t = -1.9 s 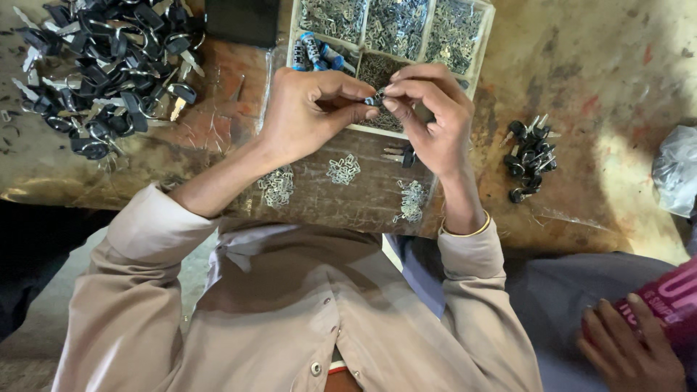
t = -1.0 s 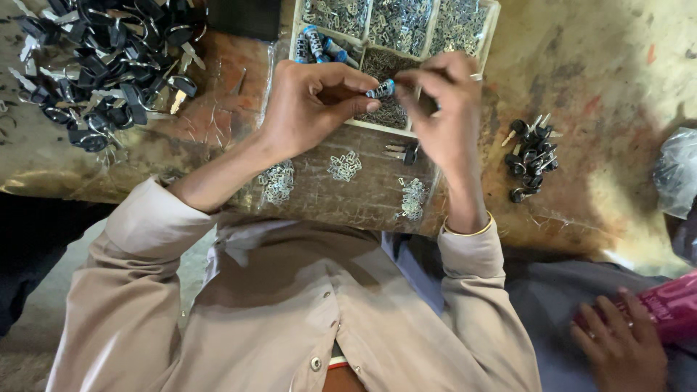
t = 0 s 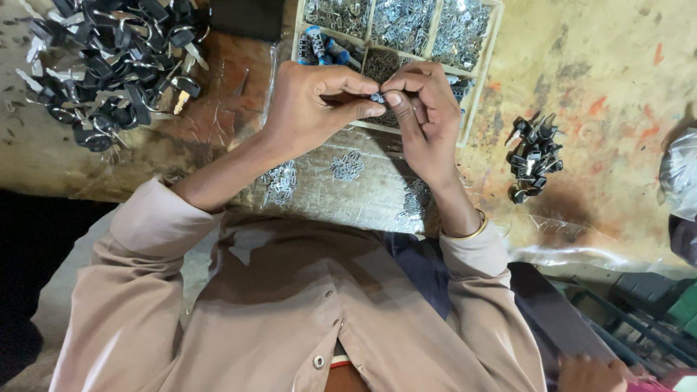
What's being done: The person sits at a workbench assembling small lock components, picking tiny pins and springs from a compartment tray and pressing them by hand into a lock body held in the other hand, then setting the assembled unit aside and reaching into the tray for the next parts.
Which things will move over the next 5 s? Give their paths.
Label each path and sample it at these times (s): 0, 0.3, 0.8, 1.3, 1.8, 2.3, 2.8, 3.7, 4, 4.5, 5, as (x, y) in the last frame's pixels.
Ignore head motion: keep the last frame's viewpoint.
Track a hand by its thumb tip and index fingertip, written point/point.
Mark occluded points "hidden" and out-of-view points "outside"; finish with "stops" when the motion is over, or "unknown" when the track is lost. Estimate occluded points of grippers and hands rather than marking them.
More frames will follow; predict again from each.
blue-capped lock cylinder: (378, 97) (377, 97) (384, 97) (377, 95) (384, 93) (381, 96) (386, 95) (378, 94) (382, 90) (374, 103) (267, 195)
left hand: (376, 108)/(373, 87) (376, 106)/(374, 86) (375, 103)/(379, 82) (369, 97)/(373, 82) (367, 96)/(368, 87) (365, 96)/(370, 87) (366, 97)/(371, 87) (372, 99)/(368, 88) (372, 94)/(367, 87) (361, 111)/(358, 96) (261, 204)/(246, 190)
right hand: (386, 95)/(388, 85) (388, 97)/(390, 88) (399, 91)/(399, 83) (387, 93)/(387, 84) (402, 89)/(405, 82) (396, 95)/(396, 86) (407, 87)/(407, 69) (393, 95)/(415, 80) (430, 104)/(425, 89) (397, 185)/(398, 163) (307, 215)/(314, 187)

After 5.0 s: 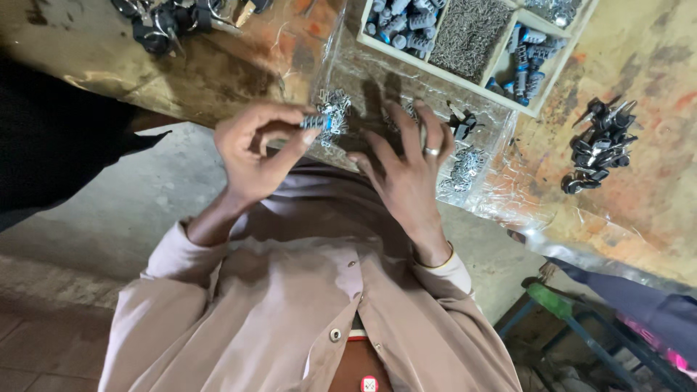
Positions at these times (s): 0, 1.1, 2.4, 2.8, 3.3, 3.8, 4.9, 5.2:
blue-capped lock cylinder: (317, 123) (365, 168) (374, 168) (364, 167) (361, 168) (362, 167) (361, 167) (356, 178)
left hand: (309, 132)/(297, 112) (353, 178)/(354, 162) (363, 180)/(364, 164) (353, 178)/(354, 163) (353, 178)/(351, 162) (352, 178)/(351, 163) (352, 179)/(351, 162) (348, 186)/(349, 169)
right hand: (349, 158)/(363, 128) (376, 177)/(387, 151) (381, 179)/(393, 166) (391, 169)/(411, 146) (383, 174)/(414, 143) (396, 204)/(392, 191) (365, 174)/(368, 165) (363, 182)/(366, 169)

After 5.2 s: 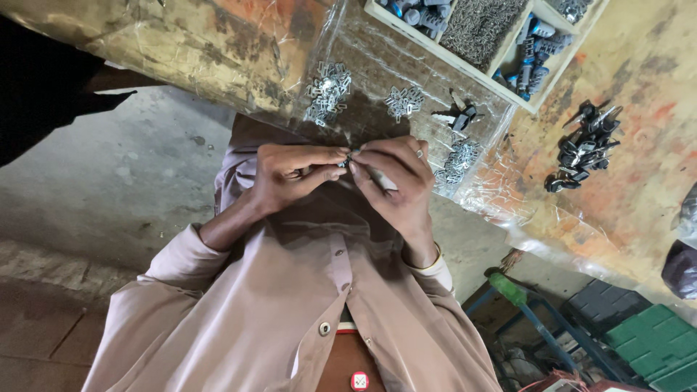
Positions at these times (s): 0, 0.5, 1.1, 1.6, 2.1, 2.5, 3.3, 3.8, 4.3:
blue-capped lock cylinder: (345, 161) (336, 148) (338, 146) (366, 154) (373, 164) (365, 155) (370, 156) (358, 151) (360, 150)
left hand: (337, 169)/(340, 151) (324, 160)/(326, 142) (327, 158)/(327, 142) (355, 165)/(358, 148) (358, 174)/(362, 160) (353, 168)/(354, 152) (354, 166)/(360, 151) (343, 161)/(349, 144) (346, 160)/(351, 143)
right hand: (354, 166)/(359, 152) (356, 164)/(361, 131) (373, 177)/(367, 164) (375, 166)/(391, 161) (425, 161)/(445, 145) (390, 196)/(391, 185) (375, 168)/(390, 162) (372, 163)/(399, 139) (388, 179)/(393, 171)

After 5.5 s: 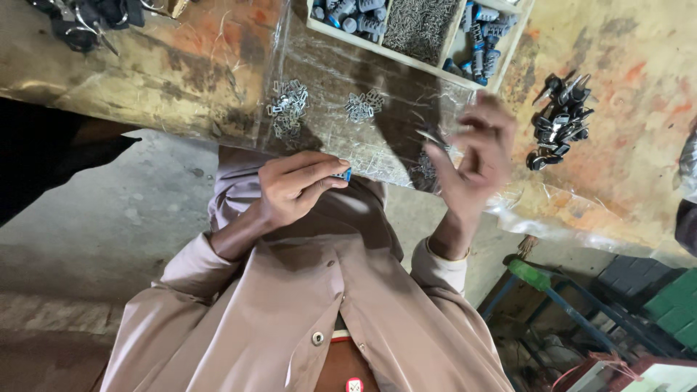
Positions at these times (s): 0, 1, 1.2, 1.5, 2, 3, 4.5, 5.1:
blue-capped lock cylinder: hidden hidden hidden hidden hidden (468, 27) (401, 5) (399, 8)
black-headed keys on a ring: hidden hidden hidden hidden (527, 133) (450, 96) (428, 80) (428, 80)
left hand: (340, 179)/(342, 164) (350, 183)/(346, 158) (348, 181)/(344, 157) (340, 178)/(342, 155) (425, 64)/(433, 49) (460, 35)/(476, 20) (397, 16)/outside (398, 18)/outside

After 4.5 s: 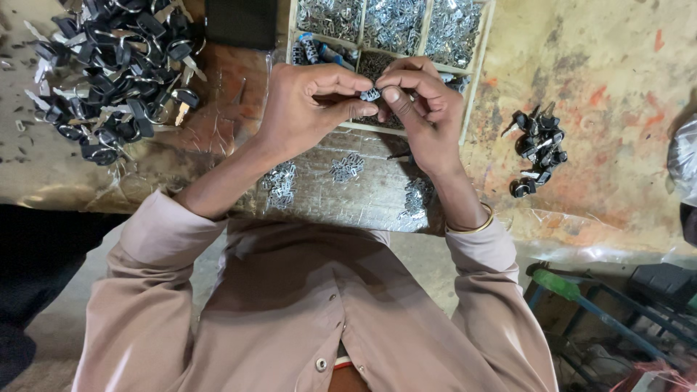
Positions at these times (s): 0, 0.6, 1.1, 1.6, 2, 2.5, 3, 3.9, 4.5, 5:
right hand: (388, 92)/(382, 84) (380, 96)/(377, 86) (393, 94)/(398, 84) (380, 104)/(379, 91) (381, 105)/(378, 91) (381, 103)/(378, 90) (387, 95)/(386, 85) (395, 90)/(397, 82) (387, 92)/(389, 82) (388, 94)/(391, 85)

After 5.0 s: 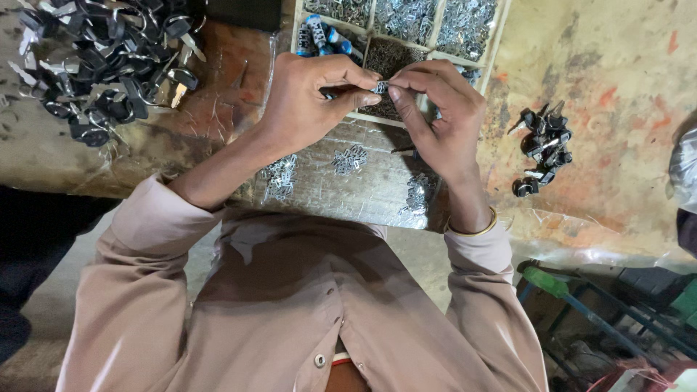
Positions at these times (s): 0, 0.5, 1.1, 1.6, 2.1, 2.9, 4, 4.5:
blue-capped lock cylinder: (380, 87) (380, 92) (383, 90) (386, 88) (381, 85) (289, 207) (327, 214) (317, 211)
left hand: (373, 94)/(370, 80) (373, 97)/(373, 84) (375, 97)/(372, 87) (375, 93)/(371, 82) (372, 94)/(365, 80) (284, 215)/(277, 200) (321, 225)/(318, 211) (312, 221)/(307, 207)
right hand: (395, 88)/(399, 79) (391, 91)/(397, 80) (396, 93)/(403, 85) (449, 89)/(454, 62) (400, 177)/(409, 162) (332, 225)/(333, 214) (336, 220)/(345, 205) (340, 217)/(352, 198)

